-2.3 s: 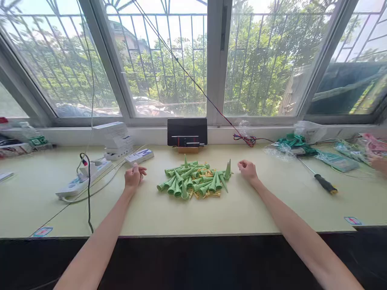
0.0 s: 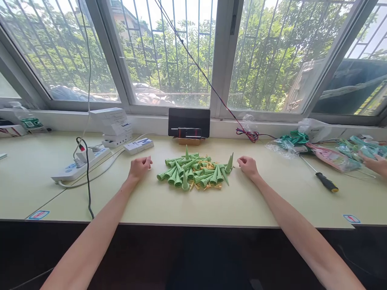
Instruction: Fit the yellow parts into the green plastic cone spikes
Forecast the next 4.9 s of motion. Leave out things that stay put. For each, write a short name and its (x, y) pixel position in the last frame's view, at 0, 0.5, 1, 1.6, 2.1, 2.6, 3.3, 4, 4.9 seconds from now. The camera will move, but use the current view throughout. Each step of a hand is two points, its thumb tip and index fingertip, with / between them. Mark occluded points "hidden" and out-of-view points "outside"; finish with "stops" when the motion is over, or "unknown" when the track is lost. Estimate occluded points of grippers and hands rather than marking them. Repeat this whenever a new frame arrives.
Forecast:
green plastic cone spike: (230, 164) (230, 164) (230, 164) (228, 164) (246, 153) (223, 168) (218, 173) (213, 183) (218, 198)
left hand: (151, 157)/(152, 166) (167, 143)/(168, 150) (182, 150)/(181, 159) (190, 156)/(183, 166) (185, 158)/(189, 162) (210, 196)/(211, 195) (214, 203)/(207, 206) (213, 195)/(216, 186) (216, 208)/(213, 204)
right hand: (238, 160)/(238, 163) (241, 152)/(234, 158) (235, 154)/(233, 160) (227, 160)/(229, 162) (246, 153)/(246, 154) (219, 172)/(218, 172) (215, 178)/(213, 177) (215, 181)/(212, 184) (211, 176)/(210, 176)

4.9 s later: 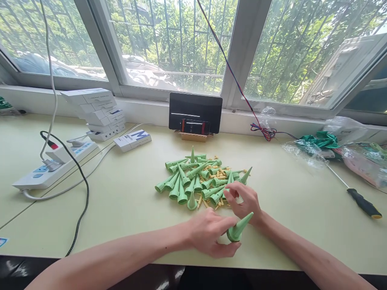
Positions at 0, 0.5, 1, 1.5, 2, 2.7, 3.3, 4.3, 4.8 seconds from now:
green plastic cone spike: (239, 228) (241, 233) (242, 233) (241, 233) (220, 194) (215, 178) (219, 178) (220, 176) (216, 181)
small yellow plastic peg: (205, 203) (205, 203) (205, 203) (206, 204) (233, 205) (230, 178) (227, 180) (227, 181) (226, 184)
left hand: (237, 243)/(233, 237) (239, 248)/(230, 242) (239, 248)/(230, 243) (239, 249)/(231, 244) (224, 210)/(225, 205) (221, 190)/(221, 183) (223, 189)/(223, 182) (222, 188)/(221, 180) (228, 193)/(220, 192)
right hand: (227, 192)/(226, 192) (216, 209)/(212, 209) (214, 206)/(214, 209) (212, 208)/(215, 212) (222, 196)/(216, 202) (236, 182)/(231, 181) (233, 184)/(228, 180) (233, 186)/(229, 182) (233, 187)/(229, 183)

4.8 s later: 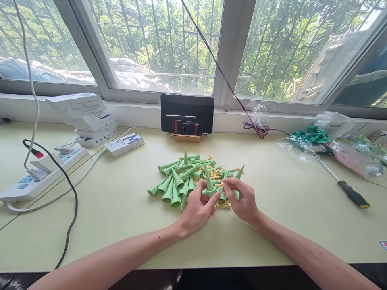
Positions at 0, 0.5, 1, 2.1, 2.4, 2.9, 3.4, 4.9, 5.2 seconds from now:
green plastic cone spike: (209, 182) (213, 183) (216, 176) (210, 183) stops
left hand: (220, 193)/(212, 193) (221, 196)/(216, 195) (219, 193)/(221, 188) (220, 193)/(215, 194) (220, 194)/(213, 196) (221, 195)/(209, 198) (221, 196)/(209, 199) (221, 195)/(213, 197) (219, 193)/(216, 192)
right hand: (226, 187)/(221, 183) (224, 194)/(216, 190) (226, 189)/(215, 185) (228, 187)/(223, 181) (227, 189)/(223, 184) (226, 192)/(221, 185) (225, 193)/(219, 183) (221, 193)/(216, 185) (220, 192)/(215, 184)

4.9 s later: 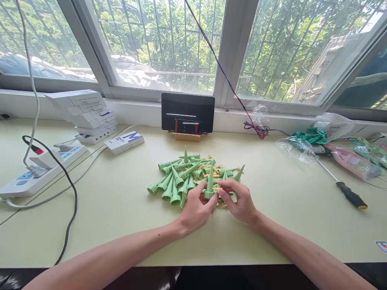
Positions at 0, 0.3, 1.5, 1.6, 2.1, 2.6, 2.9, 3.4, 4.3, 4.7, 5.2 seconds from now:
left hand: (220, 194)/(213, 196) (219, 192)/(215, 191) (219, 193)/(214, 179) (219, 193)/(214, 180) (221, 195)/(215, 179) (214, 189)/(212, 177) (213, 186)/(215, 179) (216, 190)/(214, 177) (218, 191)/(214, 180) stops
right hand: (221, 192)/(216, 185) (219, 191)/(215, 183) (217, 190)/(216, 187) (217, 190)/(217, 188) (219, 187)/(219, 195) (221, 186)/(217, 181) (219, 189)/(215, 182) (222, 188)/(218, 187) stops

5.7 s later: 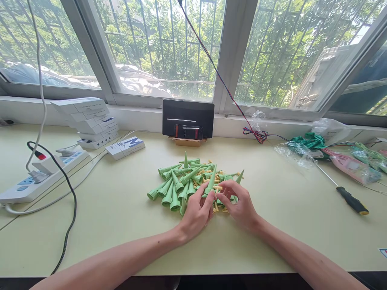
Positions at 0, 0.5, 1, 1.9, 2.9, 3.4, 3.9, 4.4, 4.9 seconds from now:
right hand: (219, 194)/(218, 188) (220, 193)/(218, 189) (222, 191)/(222, 197) (221, 191)/(220, 182) (221, 191)/(220, 196) (224, 190)/(225, 202) (220, 194)/(220, 187) (219, 194)/(219, 192) (218, 197)/(218, 193)

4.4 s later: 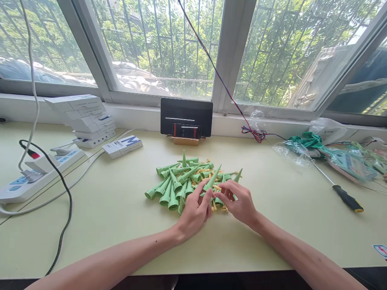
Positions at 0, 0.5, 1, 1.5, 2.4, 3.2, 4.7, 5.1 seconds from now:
right hand: (218, 193)/(217, 191) (216, 196)/(217, 192) (218, 194)/(220, 198) (220, 191)/(221, 200) (222, 186)/(227, 202) (217, 196)/(216, 189) (222, 188)/(220, 199) (223, 185)/(221, 198)

